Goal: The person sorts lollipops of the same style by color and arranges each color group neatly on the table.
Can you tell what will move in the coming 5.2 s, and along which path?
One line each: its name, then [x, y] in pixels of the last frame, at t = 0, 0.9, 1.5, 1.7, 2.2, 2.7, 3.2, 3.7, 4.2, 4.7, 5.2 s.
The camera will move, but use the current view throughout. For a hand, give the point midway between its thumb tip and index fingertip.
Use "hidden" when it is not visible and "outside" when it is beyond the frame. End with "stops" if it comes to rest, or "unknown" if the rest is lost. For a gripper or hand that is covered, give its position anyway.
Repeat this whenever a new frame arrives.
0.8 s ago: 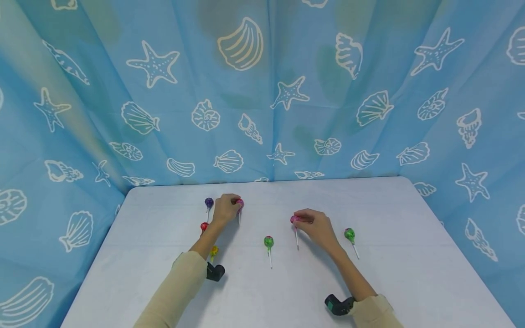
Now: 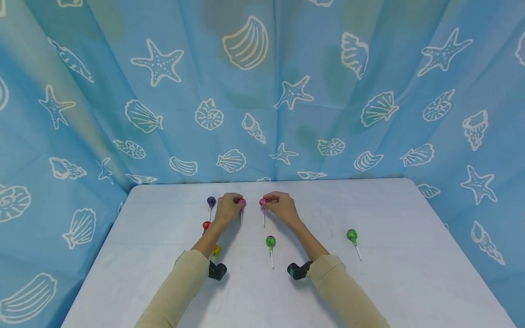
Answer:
left hand: [248, 198] [248, 198] [249, 198] [249, 198] [249, 197] [250, 194] [258, 199] [268, 211] [276, 228] [278, 236] [276, 237]
right hand: [268, 199] [261, 199] [260, 199] [261, 199] [261, 199] [262, 199] [271, 200] [289, 206] [314, 213] [344, 223] [352, 231]

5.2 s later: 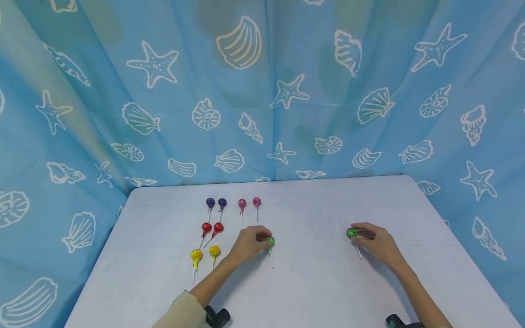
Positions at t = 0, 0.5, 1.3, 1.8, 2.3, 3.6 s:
green lollipop: [271, 244] [262, 240] [241, 234] stops
green lollipop: [352, 236] [350, 236] [350, 237] [328, 230] [292, 220] [259, 228]
left hand: [276, 237] [267, 233] [246, 226] stops
right hand: [352, 230] [351, 230] [349, 231] [329, 224] [294, 216] [262, 222]

